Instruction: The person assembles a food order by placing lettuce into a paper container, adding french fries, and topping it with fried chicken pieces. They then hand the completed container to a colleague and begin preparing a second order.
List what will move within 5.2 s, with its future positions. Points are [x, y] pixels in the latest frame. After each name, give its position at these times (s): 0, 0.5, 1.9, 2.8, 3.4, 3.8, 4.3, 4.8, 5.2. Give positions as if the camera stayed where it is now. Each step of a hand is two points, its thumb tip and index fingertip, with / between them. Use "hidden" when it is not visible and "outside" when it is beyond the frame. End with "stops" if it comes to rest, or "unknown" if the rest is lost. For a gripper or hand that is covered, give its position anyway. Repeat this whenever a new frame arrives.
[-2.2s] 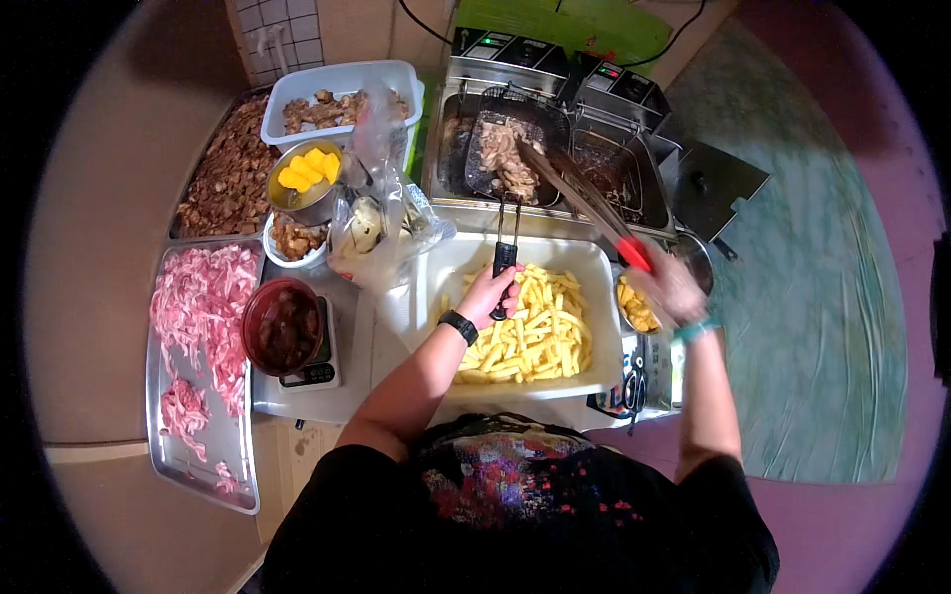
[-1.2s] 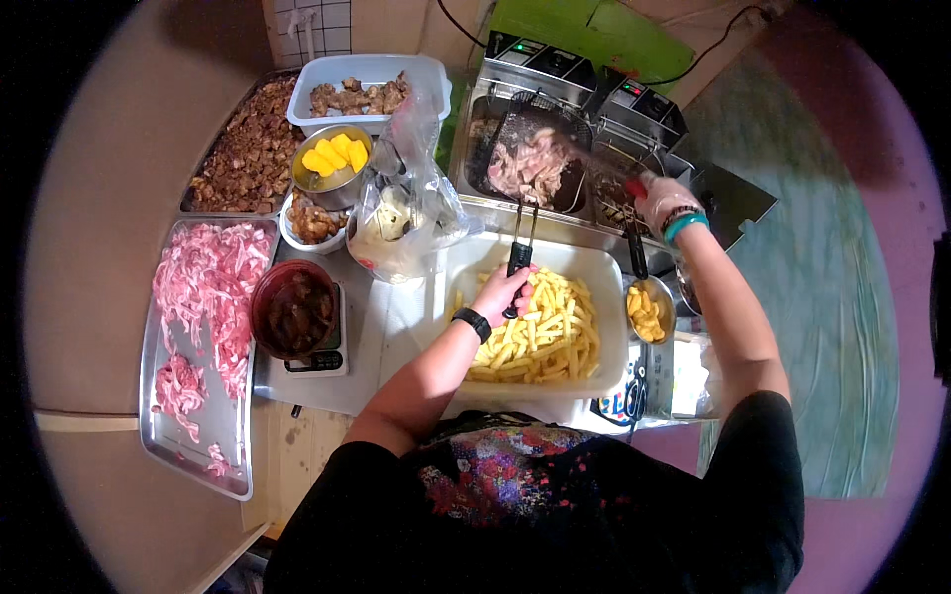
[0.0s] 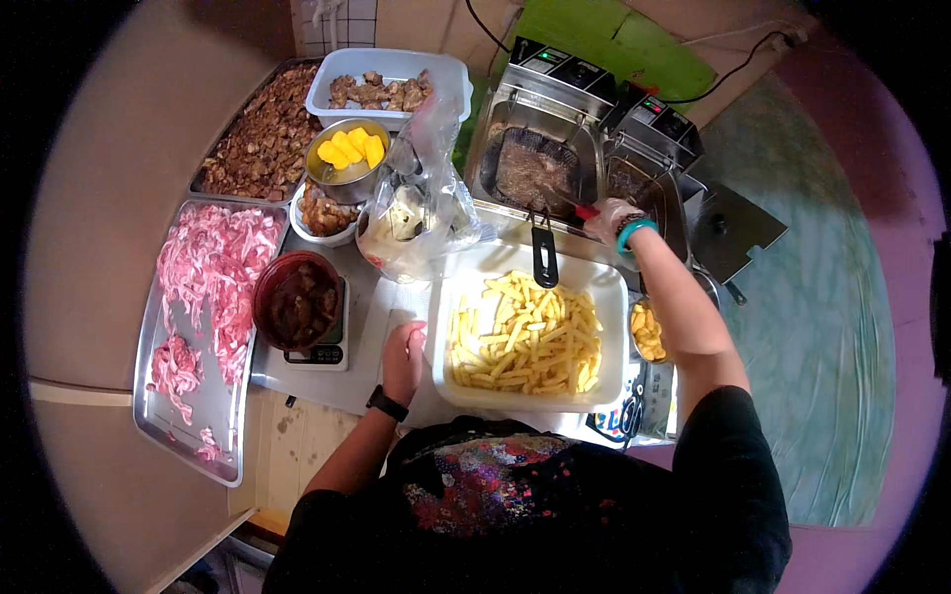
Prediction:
left hand: [419, 337]/[420, 327] [431, 364]/[430, 339] [436, 363]/[432, 338] [436, 363]/[433, 339] [445, 364]/[439, 339] [452, 352]/[441, 327] [454, 350]/[444, 325] [452, 351]/[444, 326] [442, 356]/[438, 330]
right hand: [592, 229]/[601, 220] [595, 217]/[600, 217] [594, 218]/[598, 211] [583, 220]/[586, 210] [592, 217]/[603, 214] [593, 214]/[596, 205] [601, 213]/[598, 204] [606, 214]/[597, 204] [602, 206]/[607, 198]

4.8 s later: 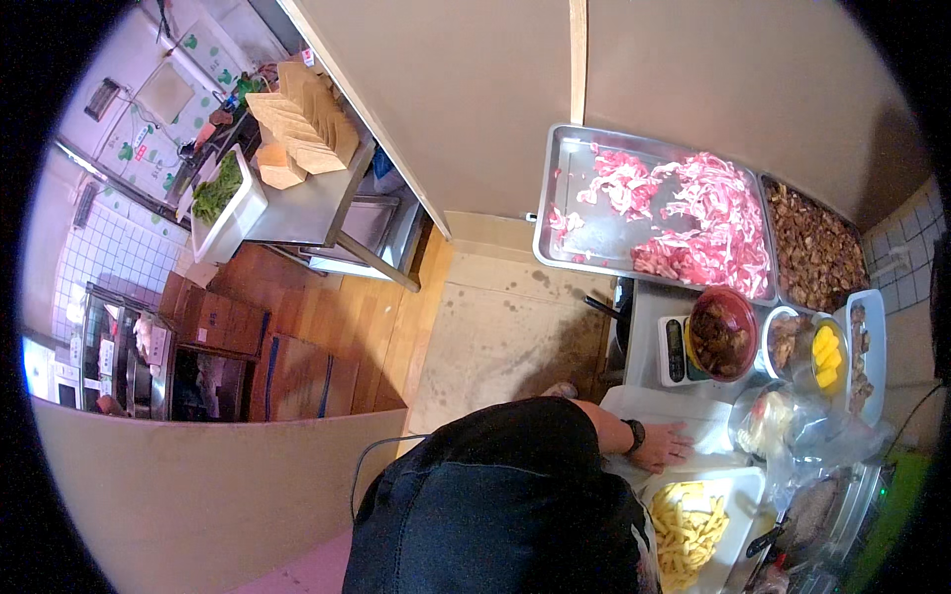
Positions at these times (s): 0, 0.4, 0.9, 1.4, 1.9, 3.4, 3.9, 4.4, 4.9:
red-handled metal tongs: hidden hidden [782, 567] [790, 544] [778, 554] [775, 557] [787, 573] outside outside
right hand: [758, 583]/[766, 574] [764, 578]/[767, 580] outside [772, 573]/[770, 580] [757, 593]/outside [756, 589]/[763, 586] outside outside outside

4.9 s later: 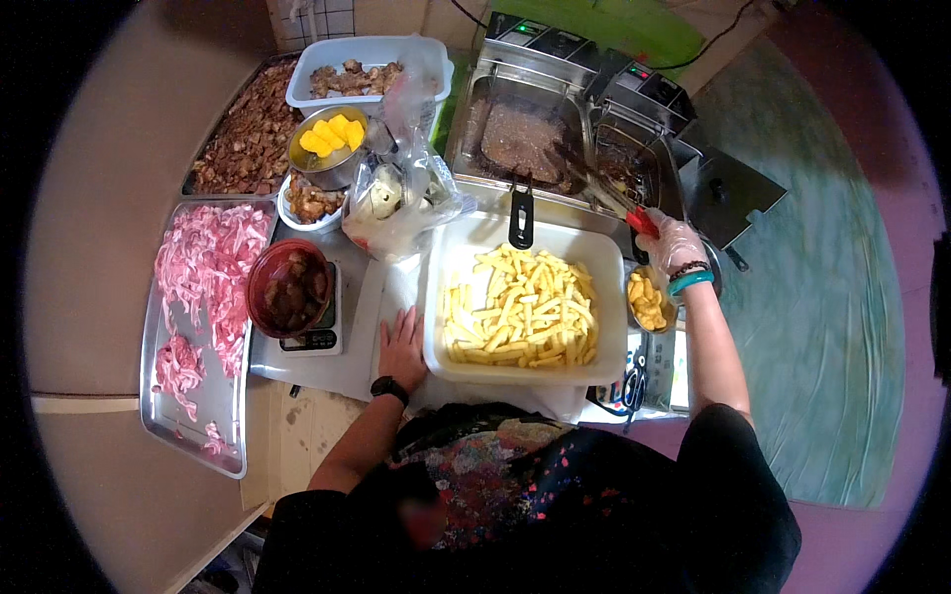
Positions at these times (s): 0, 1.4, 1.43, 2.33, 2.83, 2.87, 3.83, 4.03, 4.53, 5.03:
red-handled metal tongs: [606, 192] [709, 259] [713, 272] [653, 298] stops
handful of french fries: hidden hidden hidden hidden hidden hidden [466, 323] [462, 325] [576, 254] [511, 146]
right hand: [647, 237]/[650, 214] [705, 338]/[709, 323] [709, 346]/[712, 333] [507, 341]/[475, 332] [468, 322]/[451, 280] [468, 321]/[452, 280] [458, 327]/[456, 306] [459, 324]/[454, 318] [562, 252]/[567, 241] [556, 171]/[567, 155]

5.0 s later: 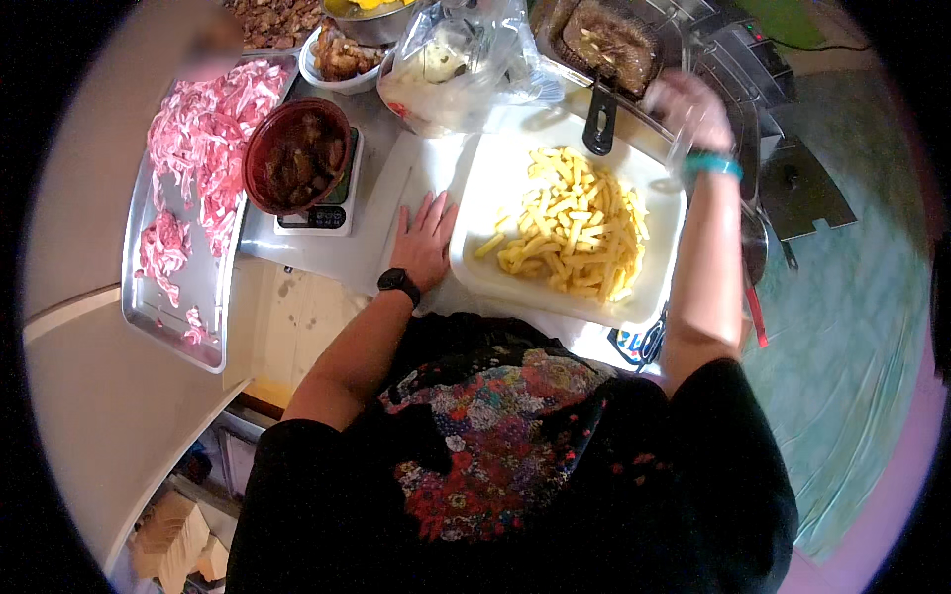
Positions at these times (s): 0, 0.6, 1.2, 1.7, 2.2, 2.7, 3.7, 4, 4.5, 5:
small handful of french fries: hidden [515, 228] [660, 45] hidden hidden hidden hidden hidden hidden hidden
left hand: [449, 235]/[450, 206] [451, 235]/[450, 206] [451, 232]/[451, 204] [450, 235]/[450, 205] [451, 236]/[449, 205] [444, 228]/[448, 200] [472, 225]/[465, 196] stops
right hand: [649, 89]/[663, 77] [524, 236]/[516, 225] [693, 64]/[694, 53] [593, 257]/[598, 248] [599, 254]/[600, 253] [758, 244]/[773, 240] [639, 101]/[608, 98] [643, 102]/[615, 96] [626, 89]/[609, 85] [632, 79]/[610, 82]

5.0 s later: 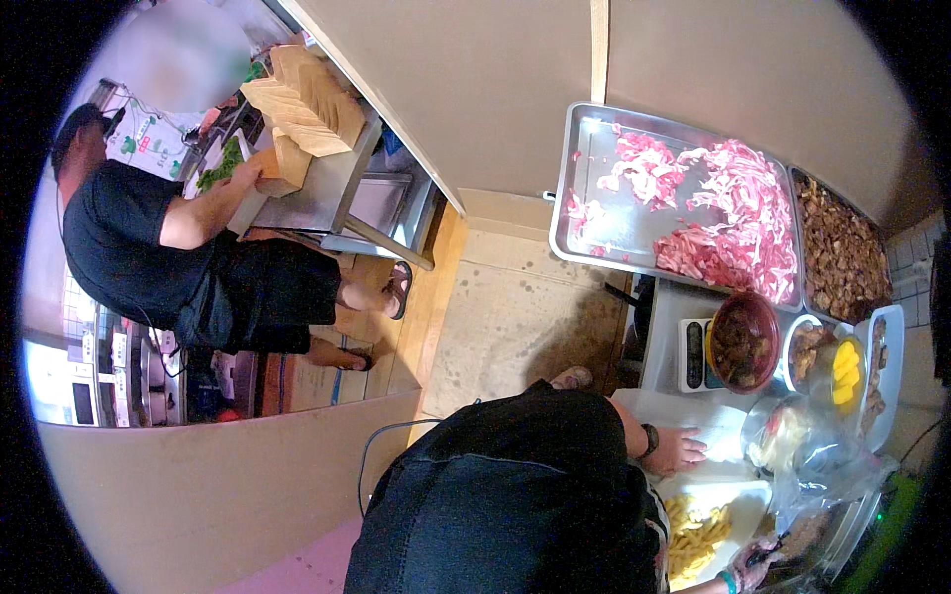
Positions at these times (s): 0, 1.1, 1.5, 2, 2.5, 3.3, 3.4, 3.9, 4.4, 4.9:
black-handled wire fryer basket with meat: [807, 535] [829, 554] [819, 551] [806, 543] [801, 533] stops
left hand: [673, 473]/[694, 465] [664, 462]/[688, 454] [662, 458]/[688, 451] [663, 459]/[689, 452] [663, 455]/[690, 449] [664, 451]/[694, 445] stops
right hand: [784, 555]/[780, 542] [763, 567]/[748, 565] [757, 568]/[753, 556] [758, 568]/[755, 562] [734, 590]/[736, 568] outside outside outside [639, 585]/[652, 591] [649, 568]/[666, 582]

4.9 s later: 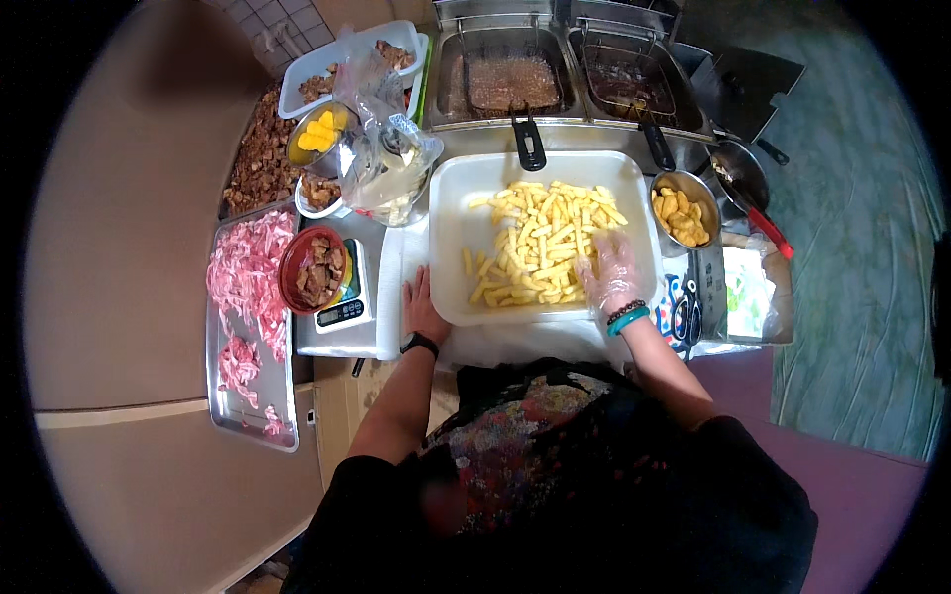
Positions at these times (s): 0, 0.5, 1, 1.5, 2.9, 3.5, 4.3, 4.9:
right hand: [586, 266]/[600, 235] [589, 251]/[595, 247] [572, 234]/[579, 232] [579, 223]/[578, 223] [574, 254]/[574, 251] [700, 192]/[700, 195] [595, 232]/[593, 227] [510, 219]/[513, 217]

